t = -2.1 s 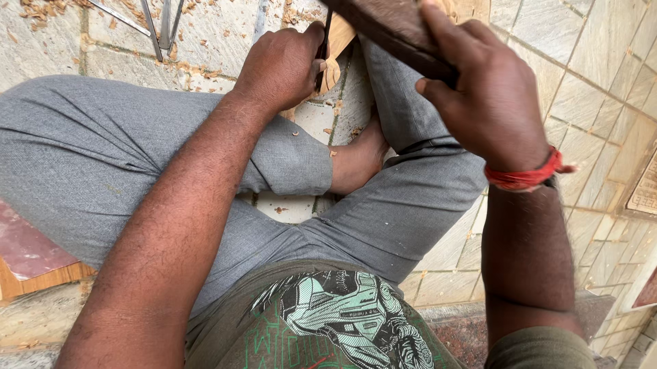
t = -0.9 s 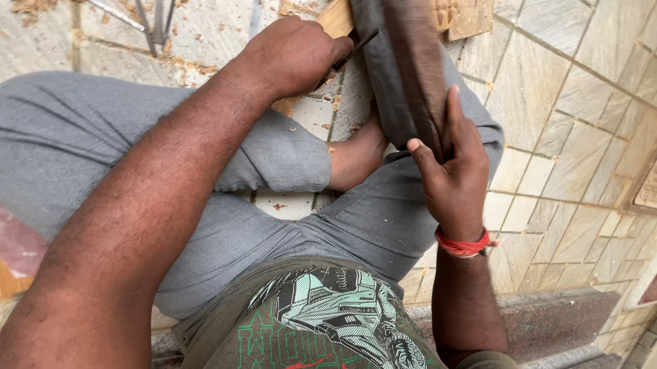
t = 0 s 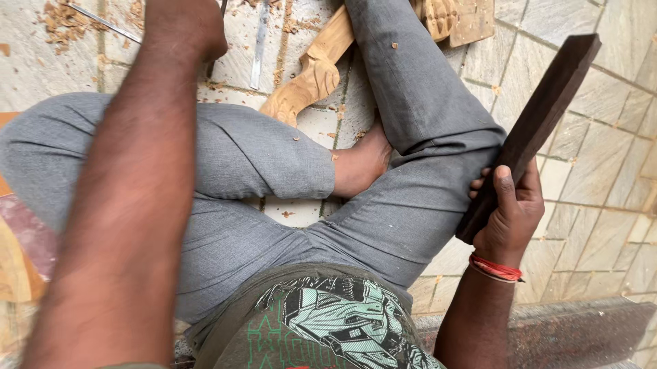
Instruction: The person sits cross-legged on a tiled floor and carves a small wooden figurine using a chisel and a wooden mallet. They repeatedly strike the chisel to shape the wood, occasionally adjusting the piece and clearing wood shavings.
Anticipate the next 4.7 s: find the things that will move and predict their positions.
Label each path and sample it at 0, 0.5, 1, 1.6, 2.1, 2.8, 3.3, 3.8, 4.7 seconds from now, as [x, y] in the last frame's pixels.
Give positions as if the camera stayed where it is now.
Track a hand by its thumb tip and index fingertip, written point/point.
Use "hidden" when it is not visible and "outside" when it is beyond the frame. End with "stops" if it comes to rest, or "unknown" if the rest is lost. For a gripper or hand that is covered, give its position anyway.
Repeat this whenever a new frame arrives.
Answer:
dark wooden mallet stick: [532, 133] [542, 131] [554, 139] [545, 157] [560, 170] [556, 172] [540, 161] [525, 141] [456, 167]
narrow dark metal chisel: [218, 31] outside [230, 7] stops
wide flat metal chisel: [260, 43] [260, 43] [259, 29] [304, 24] [321, 66] [337, 107] [324, 70] [352, 53] [377, 109]
carved wooden paw figurine: [314, 76] [314, 76] [314, 76] [314, 76] [318, 84] [285, 80] [303, 90] stops
left hand: [216, 42]/[210, 32] outside [252, 49]/[237, 39] [246, 19]/[252, 7] [315, 59]/[349, 61] [271, 101]/[242, 78] [263, 22]/[274, 48] [294, 45]/[300, 28] [393, 115]/[373, 131]
right hand: [500, 166]/[518, 143] [510, 167]/[520, 147] [517, 171]/[520, 154] [515, 190]/[522, 163] [535, 204]/[539, 172] [538, 210]/[536, 171] [510, 196]/[544, 170] [494, 177]/[523, 151] [425, 203]/[449, 174]

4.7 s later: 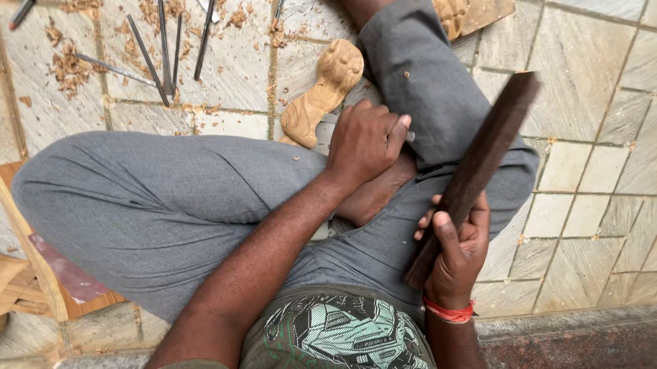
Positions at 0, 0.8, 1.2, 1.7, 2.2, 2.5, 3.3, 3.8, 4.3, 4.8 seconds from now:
dark wooden mallet stick: [475, 174] [451, 160] [436, 157] [455, 139] [466, 132] [457, 115] [452, 126] [443, 104] [421, 112] [440, 100]
wide flat metal chisel: [375, 131] [364, 124] [362, 120] [355, 115] [357, 102] [353, 103] [349, 99] [348, 90] [347, 91] [344, 81]
left hand: [407, 121]/[388, 137] [401, 109]/[386, 125] [396, 107]/[382, 124] [399, 100]/[379, 117] [394, 80]/[379, 103] [389, 78]/[375, 100] [387, 66]/[373, 92] [383, 60]/[369, 83] [381, 57]/[370, 78] [376, 46]/[364, 70]
right hand: [441, 214]/[469, 180] [418, 186]/[467, 165] [404, 188]/[455, 158] [426, 182]/[473, 149] [433, 173]/[483, 145] [425, 168]/[468, 133] [433, 167]/[464, 128] [427, 153]/[459, 112] [414, 162]/[440, 113] [422, 151]/[457, 108]

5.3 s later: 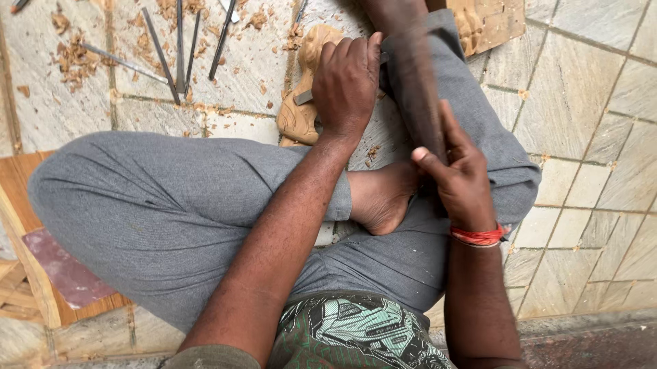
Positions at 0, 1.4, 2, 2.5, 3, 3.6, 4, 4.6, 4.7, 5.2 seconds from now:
dark wooden mallet stick: [421, 103] [483, 217] [483, 220] hidden hidden [579, 251] [485, 151] [473, 146] [462, 147] [504, 156]
wide flat metal chisel: [342, 79] [266, 83] hidden hidden [363, 100] [361, 94] [370, 94] [369, 99] [367, 101] [369, 96]
carved wooden paw figurine: [307, 84] [298, 74] [327, 135] [319, 124] [327, 149] stops
left hand: [377, 40]/[366, 59] [287, 136]/[288, 124] [311, 105]/[304, 102] [288, 117]/[268, 103] [377, 88]/[393, 82] [348, 111]/[362, 101] [348, 112]/[356, 103] [349, 114]/[355, 103] [348, 114]/[355, 105] [354, 110]/[360, 105]
right hand: [410, 151]/[439, 100] [460, 238]/[466, 235] [445, 236]/[473, 234] [459, 221]/[465, 218] [478, 239]/[470, 228] [543, 260]/[584, 240] [453, 200]/[499, 134] [449, 203]/[493, 139] [436, 195]/[488, 135] [469, 205]/[525, 146]

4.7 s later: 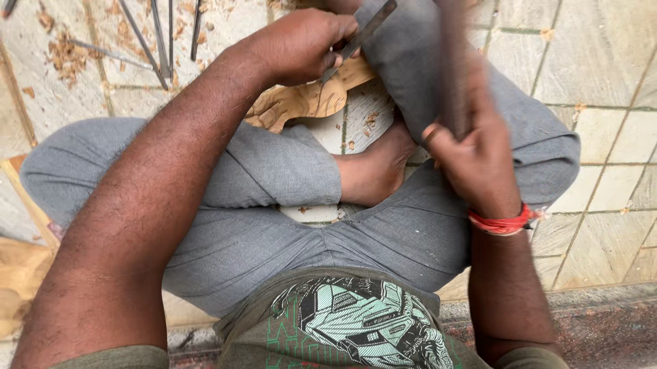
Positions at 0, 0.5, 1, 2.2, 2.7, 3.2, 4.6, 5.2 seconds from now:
dark wooden mallet stick: [454, 67] [501, 70] [436, 64] [430, 72] [466, 67] [469, 68] [453, 64] [437, 62]
wide flat metal chisel: [357, 42] [359, 37] [362, 42] [364, 59] [368, 55] [343, 38] [358, 49] [362, 56]
left hand: [339, 58]/[345, 47] [345, 54]/[351, 48] [343, 58]/[345, 49] [348, 68]/[356, 59] [347, 66]/[352, 60] [344, 52]/[342, 38] [339, 64]/[349, 46] [338, 68]/[359, 48]
right hand: [432, 127]/[479, 47] [466, 131]/[527, 56] [431, 147]/[470, 61] [417, 159]/[461, 86] [426, 146]/[495, 76] [431, 154]/[492, 83] [421, 138]/[480, 65] [411, 142]/[462, 66]

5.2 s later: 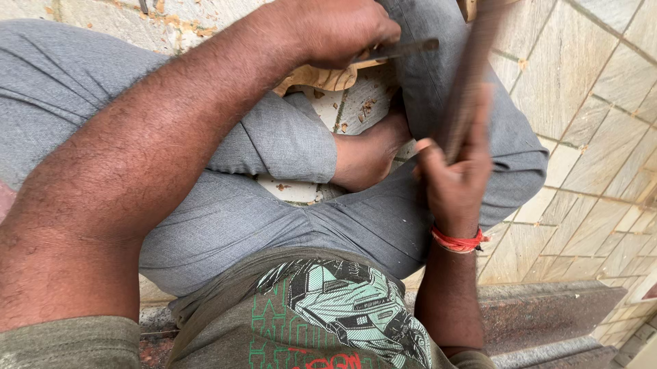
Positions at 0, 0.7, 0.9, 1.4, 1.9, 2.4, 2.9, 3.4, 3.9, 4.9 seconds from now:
dark wooden mallet stick: [468, 77] [480, 72] [499, 78] [540, 74] [526, 100] [541, 106] [522, 111] [503, 107] [530, 104] [491, 79]
wide flat metal chisel: [388, 52] [376, 67] [383, 56] [391, 45] [367, 27] [341, 7] [346, 16] [360, 23] [373, 43] [373, 50]
left hand: [360, 58]/[386, 44] [429, 48]/[413, 61] [433, 44]/[417, 56] [436, 25]/[419, 35] outside/[366, 3] [345, 22]/[343, 26] [340, 40]/[349, 29] [363, 27]/[363, 20] [371, 45]/[362, 40] [375, 56]/[380, 37]
right hand: [424, 147]/[490, 86] [424, 146]/[486, 97] [437, 142]/[504, 98] [488, 136]/[535, 106] [494, 137]/[541, 109] [514, 136]/[553, 102] [495, 144]/[531, 110] [471, 144]/[513, 112] [513, 123]/[556, 84] [481, 116]/[510, 54]

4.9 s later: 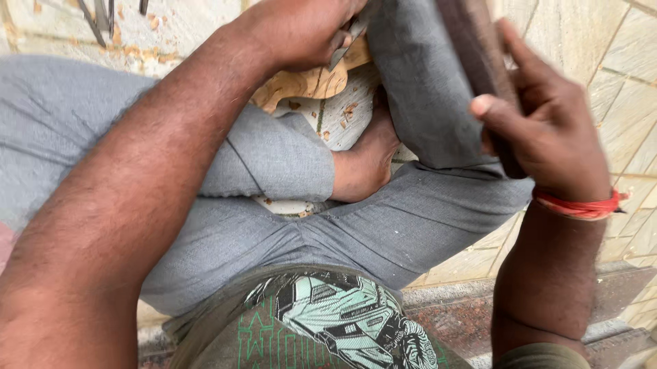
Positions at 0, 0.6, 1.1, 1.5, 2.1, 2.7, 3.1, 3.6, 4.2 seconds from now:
dark wooden mallet stick: [483, 56] [463, 56] [509, 52] [513, 60] [475, 65] [447, 68] [460, 71] [432, 75] [485, 89]
wide flat metal chisel: [351, 33] [349, 36] [348, 35] [348, 39] [352, 38] [360, 40] [350, 51] [346, 53] [322, 18]
left hand: [353, 39]/[358, 17] [346, 45]/[351, 19] [336, 39]/[345, 20] [343, 39]/[349, 20] [346, 49]/[348, 29] [349, 53]/[348, 36] [349, 55]/[351, 45] [337, 57]/[346, 46] [324, 18]/[314, 10]
right hand: [472, 100]/[503, 25] [455, 105]/[487, 22] [489, 82]/outside [489, 100]/[538, 9] [455, 123]/[477, 41] [438, 134]/[477, 35] [449, 140]/[493, 49] [455, 147]/[517, 60] [450, 161]/[482, 103]

